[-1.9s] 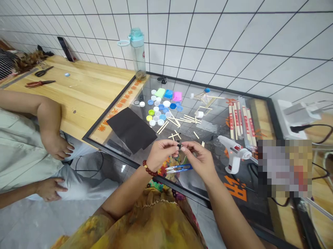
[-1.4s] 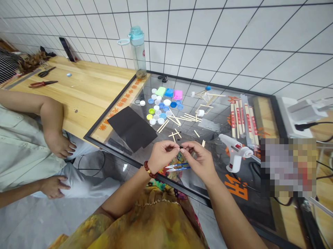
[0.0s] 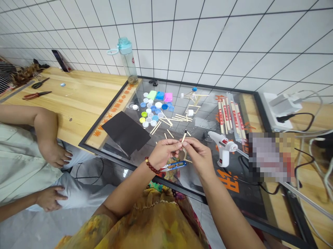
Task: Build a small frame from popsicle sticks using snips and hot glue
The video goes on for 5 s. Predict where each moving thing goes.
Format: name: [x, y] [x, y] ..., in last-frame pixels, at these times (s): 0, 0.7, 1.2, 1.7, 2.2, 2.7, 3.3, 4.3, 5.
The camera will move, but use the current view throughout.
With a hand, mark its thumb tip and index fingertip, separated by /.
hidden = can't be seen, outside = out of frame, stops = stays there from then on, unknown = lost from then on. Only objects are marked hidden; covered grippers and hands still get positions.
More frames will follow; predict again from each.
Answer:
short wooden stick with black tip: [184, 137] [186, 141] [186, 119] [179, 122] [184, 124] stops
white hot glue gun: [223, 145] [223, 145] [222, 144] [220, 143] [213, 146] [212, 146] [214, 146] [214, 147] [217, 148]
left hand: [184, 144]/[183, 147] [190, 138]/[187, 139] [192, 121]/[187, 123] [182, 119]/[179, 122] [187, 121]/[184, 125] [188, 123]/[185, 125] stops

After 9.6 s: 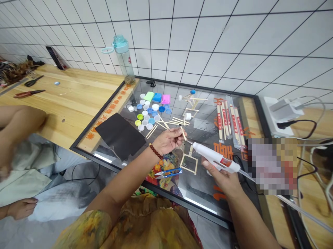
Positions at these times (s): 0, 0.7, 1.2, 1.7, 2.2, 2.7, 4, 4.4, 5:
short wooden stick with black tip: [183, 133] [184, 133] [181, 131] [174, 125] [170, 121] [166, 120] [170, 123] [174, 126] [179, 130]
white hot glue gun: [216, 158] [213, 158] [225, 155] [220, 148] [216, 149] stops
small black paper strip: hidden hidden hidden hidden hidden hidden hidden [179, 143] [182, 137]
left hand: [185, 131]/[183, 132] [187, 131]/[183, 133] [184, 128]/[180, 130] [175, 122]/[173, 124] [170, 118]/[169, 120] [167, 116]/[166, 118] [172, 119]/[170, 121] [177, 122]/[174, 124] [184, 128]/[180, 129]
right hand: [203, 162]/[203, 161] [201, 162]/[201, 160] [210, 158]/[211, 155] [211, 148]/[215, 145] [212, 170]/[221, 163] [171, 155]/[172, 157] [172, 157]/[170, 157] [179, 145]/[180, 146] [183, 137]/[185, 139]

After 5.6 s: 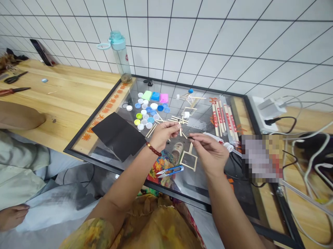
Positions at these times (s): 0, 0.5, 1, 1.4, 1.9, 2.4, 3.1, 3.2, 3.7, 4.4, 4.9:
short wooden stick with black tip: [180, 129] [186, 140] [186, 139] [186, 135] [185, 134] [185, 133] [184, 131] [184, 132] [171, 131] [168, 138] [167, 140]
left hand: [185, 125]/[181, 128] [189, 137]/[187, 138] [191, 138]/[187, 137] [192, 134]/[186, 135] [190, 131]/[184, 132] [190, 131]/[185, 133] [189, 130]/[184, 131] [189, 130]/[183, 131] [173, 129]/[171, 131] [166, 138]/[166, 138] [187, 147]/[183, 140]

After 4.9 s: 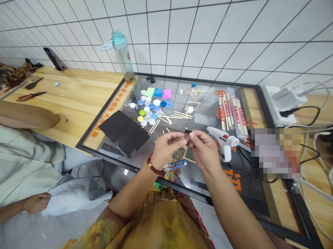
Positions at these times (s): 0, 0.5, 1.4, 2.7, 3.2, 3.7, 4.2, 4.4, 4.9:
small black paper strip: [188, 131] [178, 166] [166, 184] [163, 161] [170, 159] [171, 161] stops
blue thread snips: [175, 165] [175, 165] [175, 165] [181, 173] [179, 170] stops
left hand: [187, 141]/[184, 135] [177, 162]/[174, 159] [167, 185]/[166, 185] [165, 162]/[164, 164] [172, 160]/[169, 163] [173, 160]/[171, 162] stops
right hand: [190, 134]/[189, 135] [184, 159]/[181, 154] [174, 197]/[165, 185] [182, 179]/[179, 169] [181, 177]/[177, 167] [183, 177]/[177, 167] [183, 177]/[177, 167] stops

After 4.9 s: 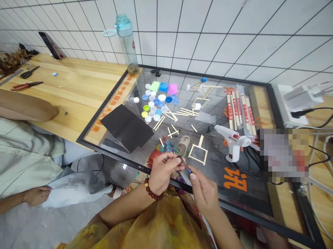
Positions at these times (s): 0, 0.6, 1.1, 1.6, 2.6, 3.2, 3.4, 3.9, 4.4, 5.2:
small black paper strip: [180, 158] [181, 160] [181, 161] [182, 161] [178, 157] [188, 162] [187, 163] [184, 166] [184, 163] [193, 154]
blue thread snips: [188, 169] [188, 170] [188, 170] [189, 171] [188, 164] stops
left hand: [182, 158]/[180, 160] [185, 160]/[181, 161] [186, 160]/[181, 162] [185, 161]/[181, 162] [178, 156]/[177, 158] [185, 162]/[184, 159] [187, 162]/[185, 164] [185, 166]/[182, 168] [184, 162]/[182, 165] [173, 132]/[172, 135]
right hand: [192, 176]/[184, 166] [191, 177]/[185, 166] [192, 177]/[186, 166] [192, 178]/[185, 167] [188, 170]/[189, 161] [191, 164]/[190, 168] [189, 166]/[189, 171] [186, 168]/[185, 172] [184, 166]/[184, 161] [197, 156]/[196, 156]

